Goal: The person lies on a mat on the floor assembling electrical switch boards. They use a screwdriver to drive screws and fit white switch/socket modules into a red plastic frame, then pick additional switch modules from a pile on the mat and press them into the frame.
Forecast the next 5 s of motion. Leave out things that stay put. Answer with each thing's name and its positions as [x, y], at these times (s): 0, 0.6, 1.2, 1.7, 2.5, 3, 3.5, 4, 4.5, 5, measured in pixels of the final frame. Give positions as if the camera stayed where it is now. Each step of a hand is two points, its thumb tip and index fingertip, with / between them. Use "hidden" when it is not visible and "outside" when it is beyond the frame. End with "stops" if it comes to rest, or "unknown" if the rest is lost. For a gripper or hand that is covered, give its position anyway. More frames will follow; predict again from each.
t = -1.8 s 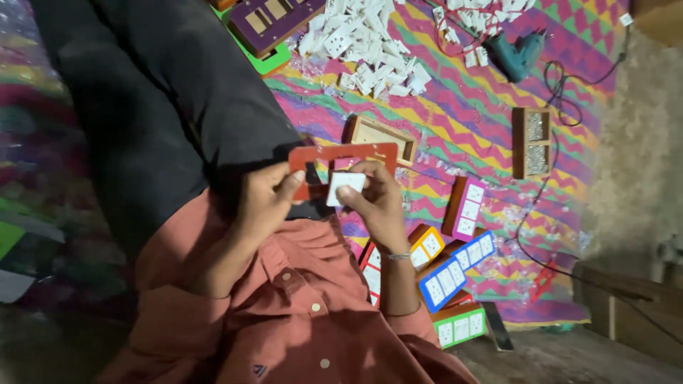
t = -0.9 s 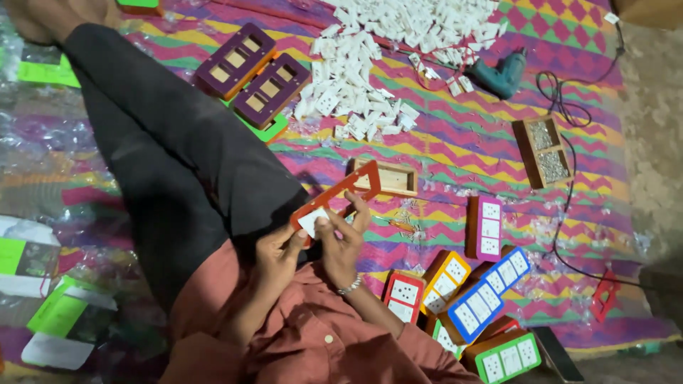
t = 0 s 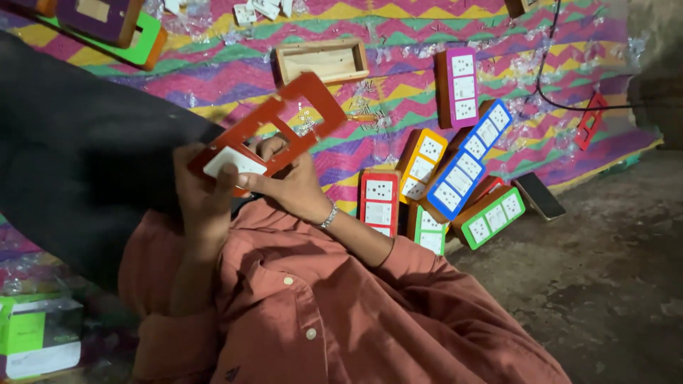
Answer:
red plastic switch board frame: [270, 133] [242, 125] [257, 136] [253, 140] [248, 151] [247, 149] [248, 149] [250, 154] [243, 178] [213, 224]
white square socket module: [235, 167] [214, 162] [232, 154] [230, 159] [239, 161] [238, 161] [238, 164] [242, 166] [235, 184] [188, 195]
left hand: [227, 169]/[215, 151] [204, 160]/[189, 144] [234, 157]/[217, 131] [228, 164]/[216, 136] [238, 162]/[225, 137] [235, 162]/[227, 138] [238, 164]/[226, 139] [242, 167]/[230, 142] [230, 192]/[213, 173] [157, 185]/[173, 176]
right hand: [244, 174]/[263, 162] [350, 96]/[354, 94] [348, 84]/[348, 76] [262, 150]/[259, 144] [249, 151]/[251, 142] [241, 162]/[237, 148] [239, 161]/[235, 148] [236, 164]/[238, 127] [238, 181]/[249, 163] [319, 107]/[322, 105]

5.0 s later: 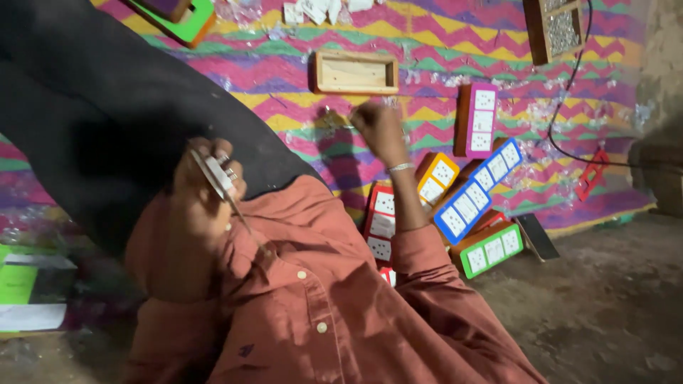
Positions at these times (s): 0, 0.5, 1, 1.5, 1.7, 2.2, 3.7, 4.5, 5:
red plastic switch board frame: [235, 208] [263, 224] [257, 235] [278, 239] [278, 237] [281, 240] [281, 231] stops
white square socket module: [217, 175] [239, 188] [247, 204] [254, 203] [255, 202] [257, 203] [251, 200] stops
left hand: [190, 160]/[206, 154] [220, 184]/[224, 163] [231, 199]/[235, 174] [246, 200]/[243, 178] [249, 198]/[243, 177] [251, 203]/[246, 182] [240, 193]/[238, 173] [247, 193]/[244, 172] [244, 188]/[239, 167]
right hand: [348, 115]/[351, 114] [330, 134]/[330, 130] [330, 129]/[328, 123] [266, 187]/[268, 180] [271, 190]/[272, 186] [273, 201]/[277, 193] [261, 177]/[249, 175] [263, 183]/[254, 173] [261, 179]/[254, 172]

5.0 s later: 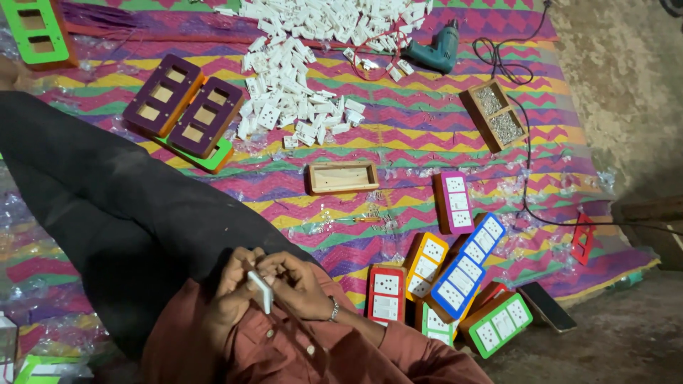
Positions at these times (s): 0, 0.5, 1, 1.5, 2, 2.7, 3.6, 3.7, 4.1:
red plastic switch board frame: [288, 318] [291, 321] [308, 307] [319, 299] [339, 281] [266, 198] [250, 225] stops
white square socket module: [260, 290] [265, 292] [278, 294] [288, 292] [302, 284] [271, 242] [268, 262] stops
yellow-handled screwdriver: [367, 219] [367, 219] [367, 219] [367, 219] [367, 219] [367, 219] [357, 210] [355, 212] [345, 214]
left hand: [255, 283]/[251, 264] [257, 284]/[253, 265] [270, 286]/[265, 274] [279, 289]/[277, 280] [292, 283]/[283, 270] [266, 252]/[250, 243] [278, 265]/[266, 233] [279, 262]/[267, 231] [273, 259]/[262, 226]
right hand: [269, 272]/[263, 267] [271, 276]/[265, 269] [275, 273]/[272, 263] [283, 273]/[283, 265] [305, 263]/[299, 256] [284, 242]/[280, 223] [379, 211]/[383, 205] [379, 210]/[383, 203] [381, 204]/[390, 203]

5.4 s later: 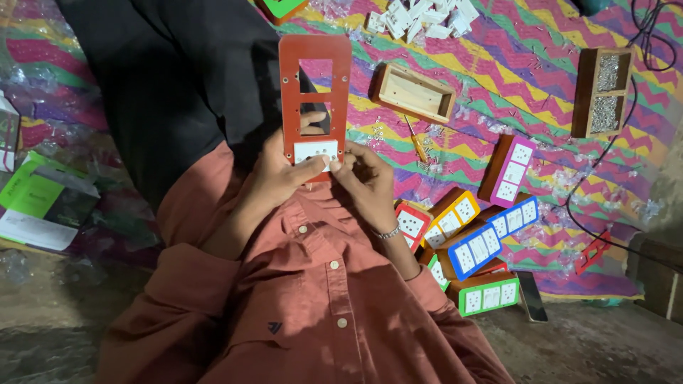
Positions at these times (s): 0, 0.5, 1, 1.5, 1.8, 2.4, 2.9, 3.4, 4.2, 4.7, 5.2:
red plastic switch board frame: [315, 109] [318, 112] [297, 110] [293, 103] [297, 103] [303, 108] [296, 112] [293, 112] [295, 118] stops
white square socket module: [316, 155] [319, 159] [300, 160] [295, 154] [298, 154] [301, 157] [293, 156] [291, 154] [295, 160] stops
left hand: [325, 159]/[320, 120] [327, 160]/[316, 114] [308, 165]/[296, 108] [280, 160]/[312, 107] [286, 159]/[310, 106] [293, 159]/[310, 107] [291, 162]/[300, 108] [285, 159]/[293, 116] [293, 162]/[299, 118] stops
right hand: [336, 164]/[338, 146] [340, 159]/[341, 156] [377, 146]/[378, 140] [375, 151]/[377, 144] [356, 156]/[356, 155] [313, 165]/[314, 158] [306, 162]/[308, 160] [303, 160]/[305, 157] [309, 153]/[311, 153] [304, 163]/[299, 151] [311, 156]/[304, 153]

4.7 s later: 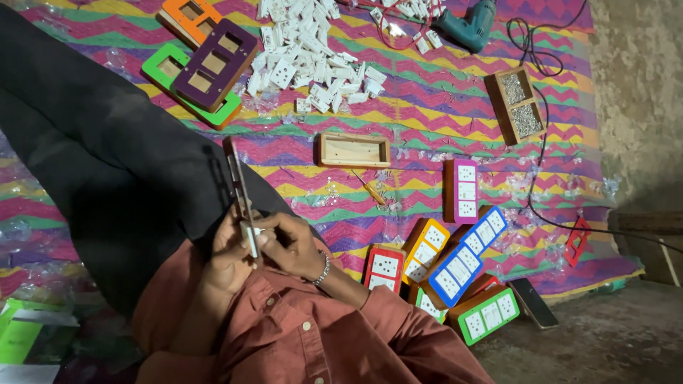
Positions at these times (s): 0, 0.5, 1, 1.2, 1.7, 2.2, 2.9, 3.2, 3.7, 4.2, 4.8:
left hand: [250, 241]/[251, 203] [252, 239]/[252, 203] [253, 238]/[254, 202] [250, 241]/[252, 203] [249, 238]/[253, 199] [250, 231]/[253, 193] [238, 246]/[254, 196] [244, 249]/[259, 199] [248, 240]/[265, 195] [243, 237]/[263, 193] [240, 228]/[264, 188]
right hand: [263, 238]/[257, 229] [266, 230]/[262, 229] [264, 230]/[260, 226] [262, 237]/[258, 230] [260, 229]/[257, 226] [260, 230]/[258, 221] [276, 89]/[296, 56] [262, 79]/[286, 44] [268, 80]/[255, 35] [274, 85]/[285, 57] outside

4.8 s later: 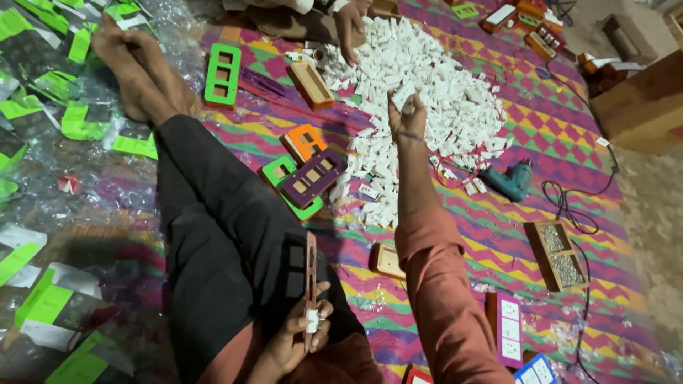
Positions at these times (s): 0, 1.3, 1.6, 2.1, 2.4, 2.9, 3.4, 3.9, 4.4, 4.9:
red plastic switch board frame: [311, 290] [309, 241] [334, 273] [338, 316] [333, 310] [343, 325] [343, 326] [339, 321] [342, 325] [344, 324]
white square socket module: [312, 320] [298, 279] [312, 306] [310, 336] [302, 325] [310, 334] [309, 335] [308, 336] [311, 336] [315, 340]
white rectangular switch module: hidden hidden hidden hidden hidden hidden hidden [401, 220] [392, 300] [348, 326]
left hand: [306, 318]/[328, 286] [321, 292]/[296, 243] [324, 306]/[313, 259] [318, 349]/[321, 295] [327, 310]/[318, 292] [330, 317]/[323, 305] [329, 319]/[322, 303] [318, 327]/[321, 301] [329, 334]/[327, 301] [338, 352]/[327, 302]

